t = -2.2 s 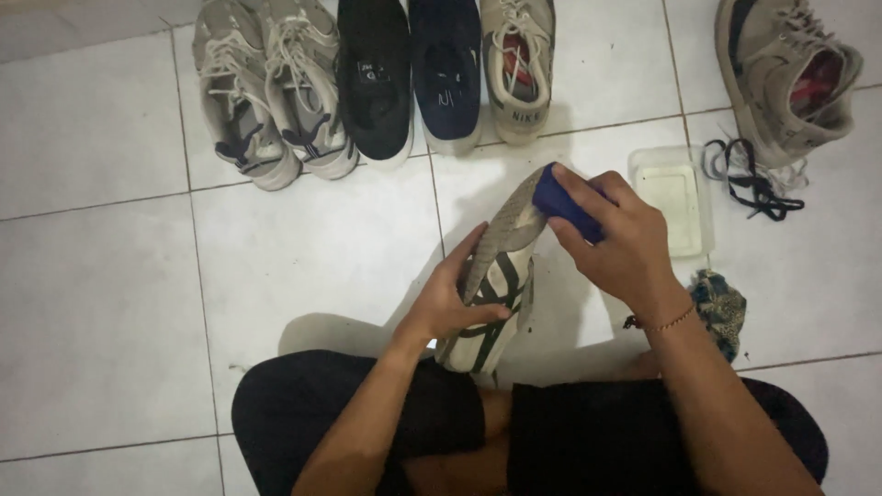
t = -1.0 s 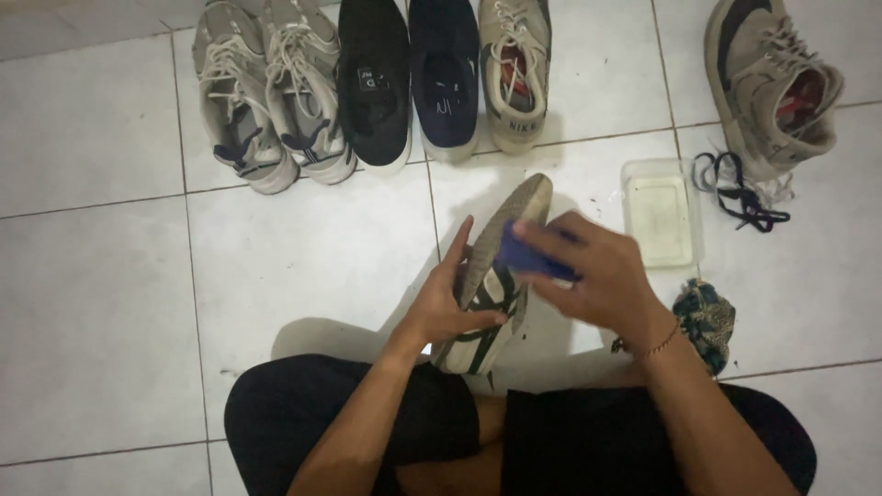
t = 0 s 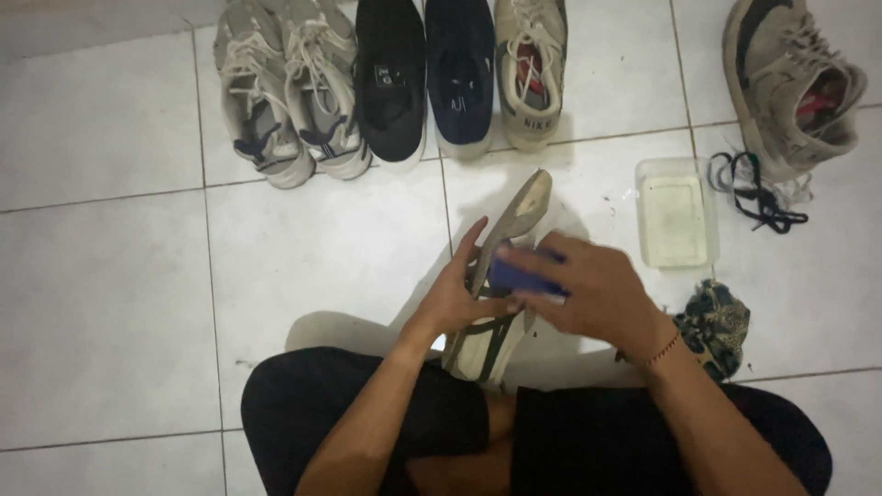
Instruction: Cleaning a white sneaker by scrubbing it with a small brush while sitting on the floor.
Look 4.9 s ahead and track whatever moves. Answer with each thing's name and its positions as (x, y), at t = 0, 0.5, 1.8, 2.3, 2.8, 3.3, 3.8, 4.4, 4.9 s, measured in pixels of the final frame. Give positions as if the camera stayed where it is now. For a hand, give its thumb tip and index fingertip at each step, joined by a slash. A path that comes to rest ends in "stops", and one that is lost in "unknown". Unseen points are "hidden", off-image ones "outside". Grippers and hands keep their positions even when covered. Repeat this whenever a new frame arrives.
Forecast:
white sneaker with green stripes: (496, 281) (415, 237) (415, 235) (412, 233) (406, 231) (399, 227) (395, 226) (391, 224) (407, 234)
blue scrub brush: (528, 273) (558, 242) (485, 247) (480, 248) (477, 256) (486, 244) (507, 228) (487, 239) (545, 214)
left hand: (521, 309)/(485, 217) (404, 243)/(386, 229) (377, 276)/(396, 223) (374, 275)/(397, 223) (367, 276)/(389, 226) (358, 267)/(381, 226) (352, 265)/(374, 226) (338, 258)/(364, 222) (326, 252)/(360, 216)
right hand: (517, 292)/(500, 254) (536, 262)/(559, 201) (485, 275)/(487, 217) (476, 274)/(479, 214) (473, 284)/(469, 226) (483, 270)/(488, 210) (501, 252)/(515, 193) (490, 269)/(493, 212) (542, 222)/(547, 182)

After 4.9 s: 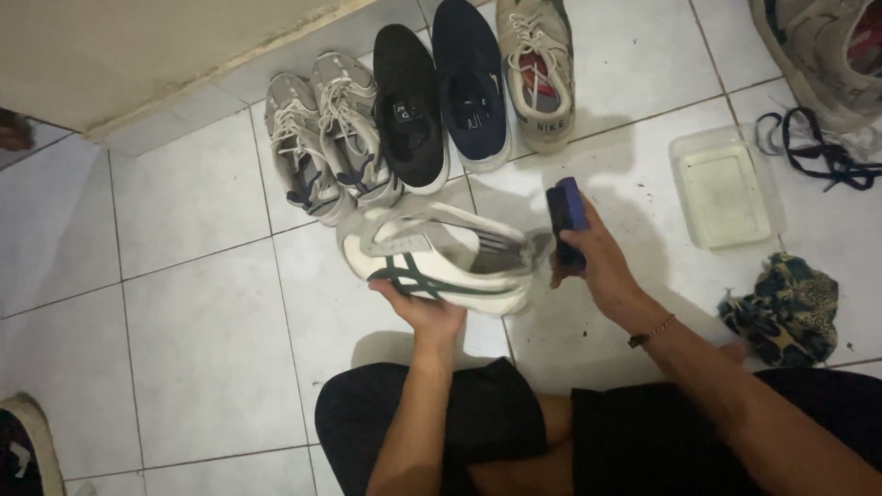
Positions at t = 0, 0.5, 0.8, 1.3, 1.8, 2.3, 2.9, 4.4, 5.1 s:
white sneaker with green stripes: (438, 258) (478, 268) (524, 238) (524, 272) (523, 271) (523, 268) (498, 263) (513, 275) (505, 315)
blue scrub brush: (568, 220) (541, 243) (567, 219) (592, 273) (585, 275) (593, 281) (560, 286) (594, 274) (587, 307)
left hand: (364, 283)/(396, 246) (431, 271)/(413, 222) (541, 376)/(514, 280) (580, 325)/(538, 269) (583, 332)/(552, 302) (567, 337)/(555, 311) (504, 291)/(483, 253) (542, 300)/(512, 247) (524, 383)/(525, 307)
right hand: (564, 229)/(567, 189) (521, 302)/(527, 220) (531, 263)/(563, 176) (573, 304)/(567, 236) (579, 308)/(560, 263) (587, 314)/(559, 266) (566, 313)/(538, 284) (586, 308)/(583, 242) (576, 338)/(569, 288)

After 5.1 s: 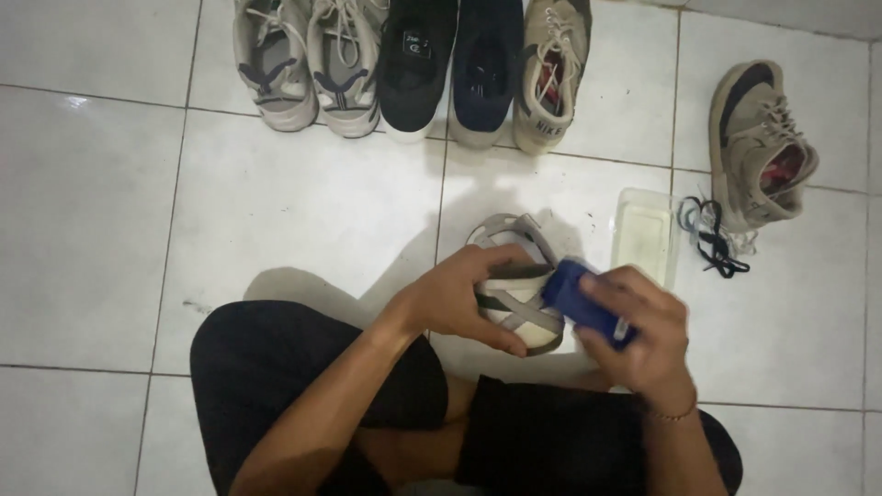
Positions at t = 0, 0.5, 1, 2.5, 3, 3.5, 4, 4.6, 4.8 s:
white sneaker with green stripes: (518, 289) (515, 287) (516, 288) (580, 240) (538, 219) (520, 254) (523, 256) (534, 286) (524, 285)
blue scrub brush: (590, 302) (584, 296) (580, 285) (656, 232) (520, 332) (574, 278) (542, 343) (589, 292) (598, 275)
left hand: (524, 362)/(540, 287) (519, 359)/(533, 279) (515, 362)/(527, 280) (561, 280)/(535, 260) (511, 246)/(495, 251) (484, 249)/(489, 270) (485, 257)/(487, 267) (518, 299)/(526, 290) (511, 305)/(513, 292)
right hand: (571, 328)/(574, 280) (567, 316)/(576, 267) (565, 307)/(569, 252) (592, 263)/(632, 209) (523, 354)/(520, 295) (557, 308)/(565, 257) (534, 373)/(528, 338) (573, 313)/(576, 279) (582, 295)/(594, 253)

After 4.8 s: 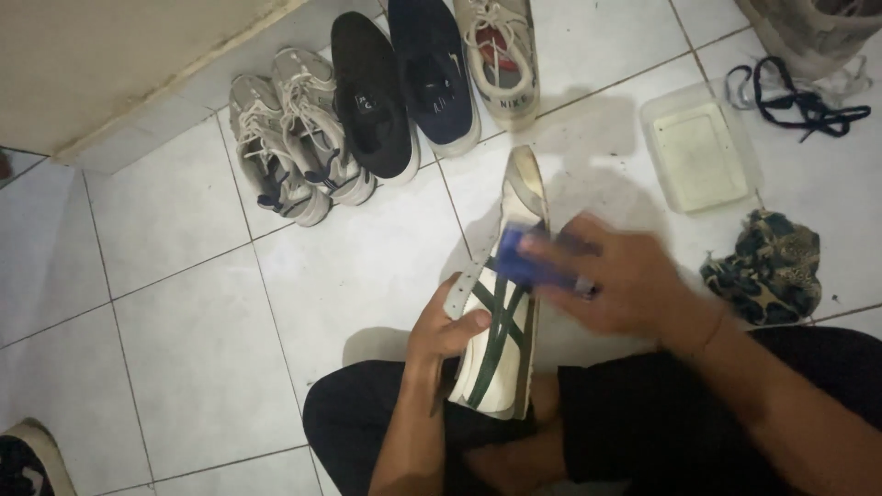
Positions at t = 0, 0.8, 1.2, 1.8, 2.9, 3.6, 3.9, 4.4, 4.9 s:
white sneaker with green stripes: (499, 289) (515, 276) (516, 280) (516, 282) (521, 269) (517, 276) (518, 278) (518, 286) (506, 285)
blue scrub brush: (543, 263) (525, 316) (556, 243) (560, 283) (550, 282) (564, 258) (569, 254) (575, 261) (545, 294)
left hand: (487, 315)/(495, 299) (522, 331)/(519, 317) (532, 335)/(516, 341) (534, 335)/(525, 336) (532, 338)/(527, 329) (537, 330)/(508, 339) (539, 329)/(506, 339) (540, 332)/(511, 339) (513, 332)/(491, 333)
right hand: (540, 288)/(523, 245) (527, 347)/(496, 318) (550, 269)/(530, 222) (558, 302)/(523, 265) (547, 310)/(519, 271) (563, 281)/(533, 240) (569, 283)/(542, 244) (573, 280)/(543, 250) (540, 321)/(507, 278)

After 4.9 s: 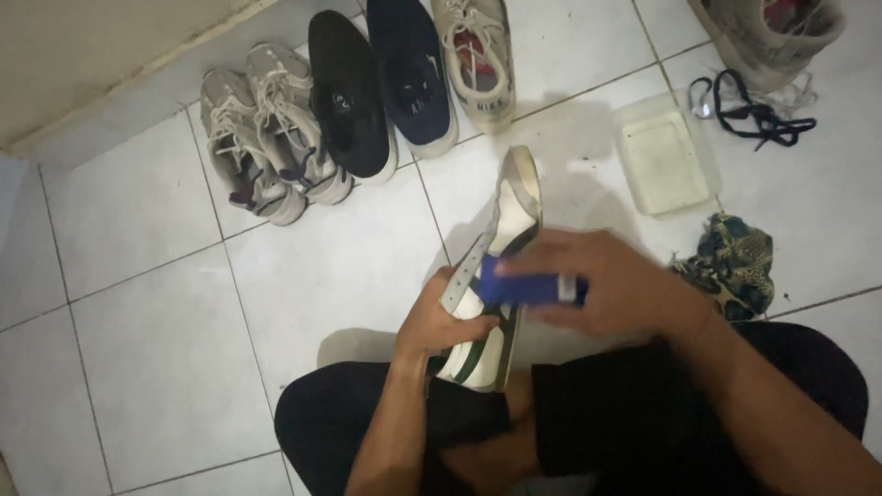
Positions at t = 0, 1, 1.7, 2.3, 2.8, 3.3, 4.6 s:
white sneaker with green stripes: (492, 276) (502, 280) (486, 275) (481, 266) (467, 273) (468, 277) (479, 277)
blue scrub brush: (531, 284) (507, 343) (531, 268) (513, 327) (538, 298) (529, 302) (543, 231)
left hand: (499, 322)/(477, 323) (478, 253)/(477, 258) (432, 271)/(459, 261) (426, 270)/(452, 265) (425, 282)/(464, 270) (428, 282)/(459, 276) (429, 282)/(438, 264)
right hand: (526, 310)/(493, 268) (509, 370)/(469, 344) (535, 303)/(500, 260) (515, 367)/(470, 330) (555, 322)/(553, 320) (530, 316)/(502, 330) (539, 258)/(526, 203)

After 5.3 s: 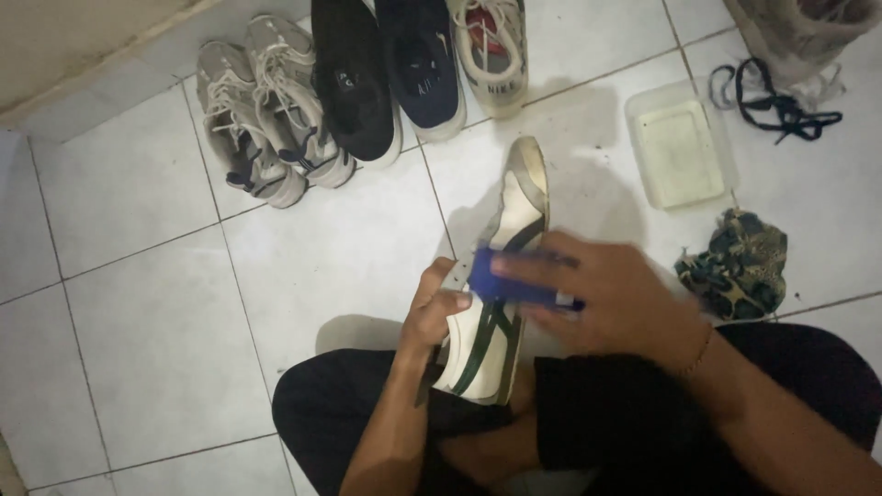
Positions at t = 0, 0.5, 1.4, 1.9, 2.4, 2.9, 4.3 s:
white sneaker with green stripes: (493, 280) (499, 294) (499, 295) (484, 291) (483, 276) (467, 272) (494, 288)
blue scrub brush: (525, 281) (547, 235) (573, 190) (545, 221) (509, 290) (520, 261) (523, 257)
left hand: (460, 300)/(471, 283) (481, 320)/(467, 328) (470, 309)/(479, 277) (453, 298)/(457, 273) (432, 268)/(451, 263) (445, 275)/(437, 265) (429, 273)/(477, 298)
right hand: (528, 302)/(494, 260) (551, 256)/(523, 215) (573, 216)/(551, 167) (539, 249)/(527, 186) (512, 322)/(480, 272) (527, 296)/(498, 234) (523, 283)/(497, 234)

